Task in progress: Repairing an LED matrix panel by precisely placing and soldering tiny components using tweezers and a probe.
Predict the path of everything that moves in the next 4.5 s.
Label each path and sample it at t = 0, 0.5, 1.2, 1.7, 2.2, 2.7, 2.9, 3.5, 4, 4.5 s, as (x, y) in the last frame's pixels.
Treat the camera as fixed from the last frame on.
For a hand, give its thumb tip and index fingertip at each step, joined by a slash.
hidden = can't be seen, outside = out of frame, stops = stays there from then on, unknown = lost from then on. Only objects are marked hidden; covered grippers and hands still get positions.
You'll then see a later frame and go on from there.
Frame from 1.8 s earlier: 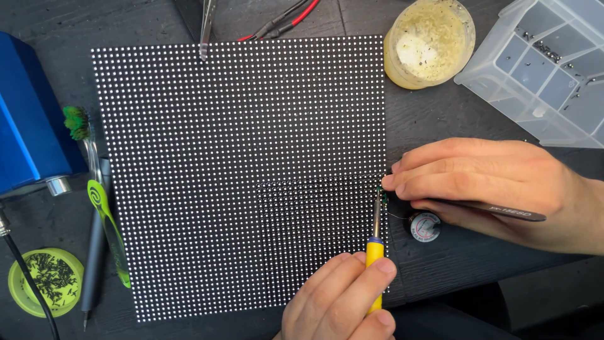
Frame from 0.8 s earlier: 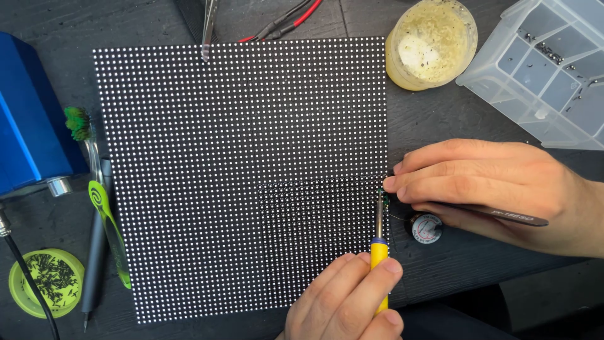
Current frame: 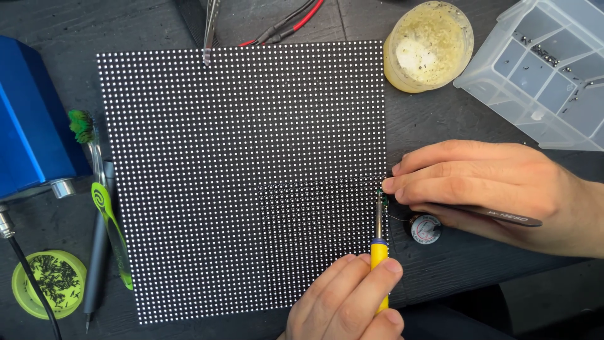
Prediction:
yellow and blue soldering iron: (379, 289) (377, 288) (376, 285) (376, 288) (377, 285) (376, 288) (377, 291) (350, 322) outside outside
black tweezers: (470, 209) (470, 208) (470, 208) (470, 208) (470, 208) (469, 208) (469, 209) (464, 215) (480, 208) outside
left hand: (386, 308)/(388, 305) (390, 335)/(388, 308) outside/(386, 306) outside/(384, 309) outside/(384, 308) outside/(384, 309) outside/(384, 311) outside/(351, 339) outside outside
right hand: (428, 213)/(403, 197) (429, 213)/(404, 197) (431, 213)/(406, 197) (431, 212)/(406, 196) (431, 213)/(406, 196) (429, 214)/(406, 199) (432, 216)/(407, 199) (425, 225)/(399, 208) (431, 236)/(406, 214) outside

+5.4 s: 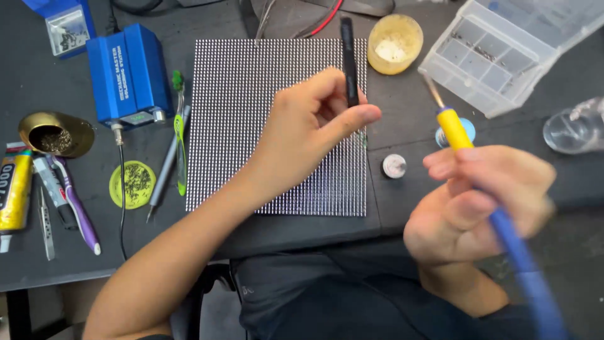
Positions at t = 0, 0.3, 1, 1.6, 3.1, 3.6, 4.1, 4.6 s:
yellow and blue soldering iron: (475, 178) (414, 174) (391, 173) (384, 171) stops
black tweezers: (351, 80) (347, 94) (348, 106) (350, 108) (357, 109) stops
left hand: (377, 115)/(341, 123) (369, 109)/(357, 109) (363, 113)/(349, 110) (363, 115)/(351, 108) (366, 114)/(353, 114) stops
right hand: (485, 203)/(485, 176) (418, 209)/(407, 190) (397, 196)/(379, 200) (387, 198)/(371, 198) (384, 190)/(370, 197) stops

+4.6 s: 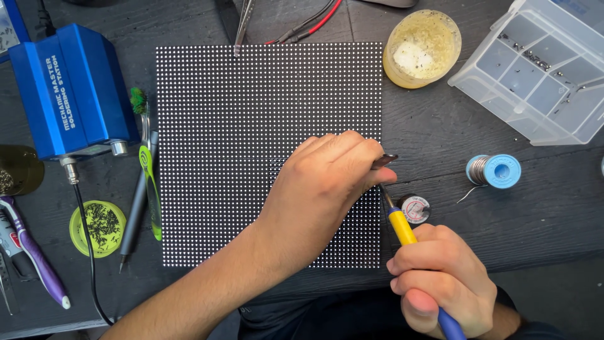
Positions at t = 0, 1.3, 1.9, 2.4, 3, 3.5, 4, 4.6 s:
yellow and blue soldering iron: (413, 254) (413, 255) (413, 256) (413, 257) (413, 259) (414, 257) (415, 260) (456, 275)
right hand: (421, 302)/(395, 282) (419, 302)/(397, 285) (416, 302)/(395, 284) (418, 304)/(396, 285) (418, 306)/(396, 286) (418, 304)/(396, 285) (421, 307)/(399, 290) (491, 333)/(437, 299)

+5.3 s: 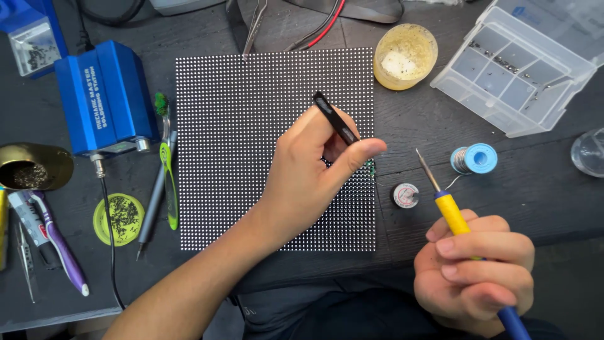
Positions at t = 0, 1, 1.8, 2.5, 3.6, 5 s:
yellow and blue soldering iron: (470, 250) (480, 289) (477, 303) (459, 332) outside outside
black tweezers: (342, 127) (377, 192) (352, 222) outside outside hidden
left hand: (374, 144)/(359, 142) (390, 195)/(384, 187) (385, 226)/(379, 215) outside outside outside
right hand: (505, 302)/(458, 274) outside/(459, 332) outside outside outside outside

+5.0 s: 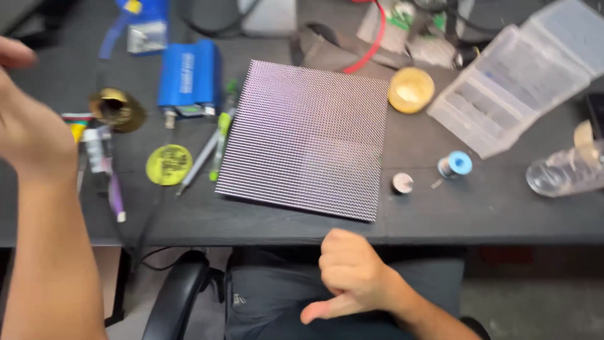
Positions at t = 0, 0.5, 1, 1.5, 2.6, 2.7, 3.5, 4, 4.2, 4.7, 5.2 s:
black tweezers: hidden (359, 118) (358, 129) (352, 134) stops
left hand: (14, 55)/(47, 31) (376, 121)/(387, 115) (368, 131)/(372, 119) (360, 134)/(361, 128) (362, 136)/(359, 131) stops
right hand: (303, 321)/(346, 288) (343, 235)/(350, 225) (356, 202)/(344, 217) (357, 200)/(350, 223) (355, 212)/(355, 234) (355, 213)/(355, 236) (354, 220)/(357, 242) stops

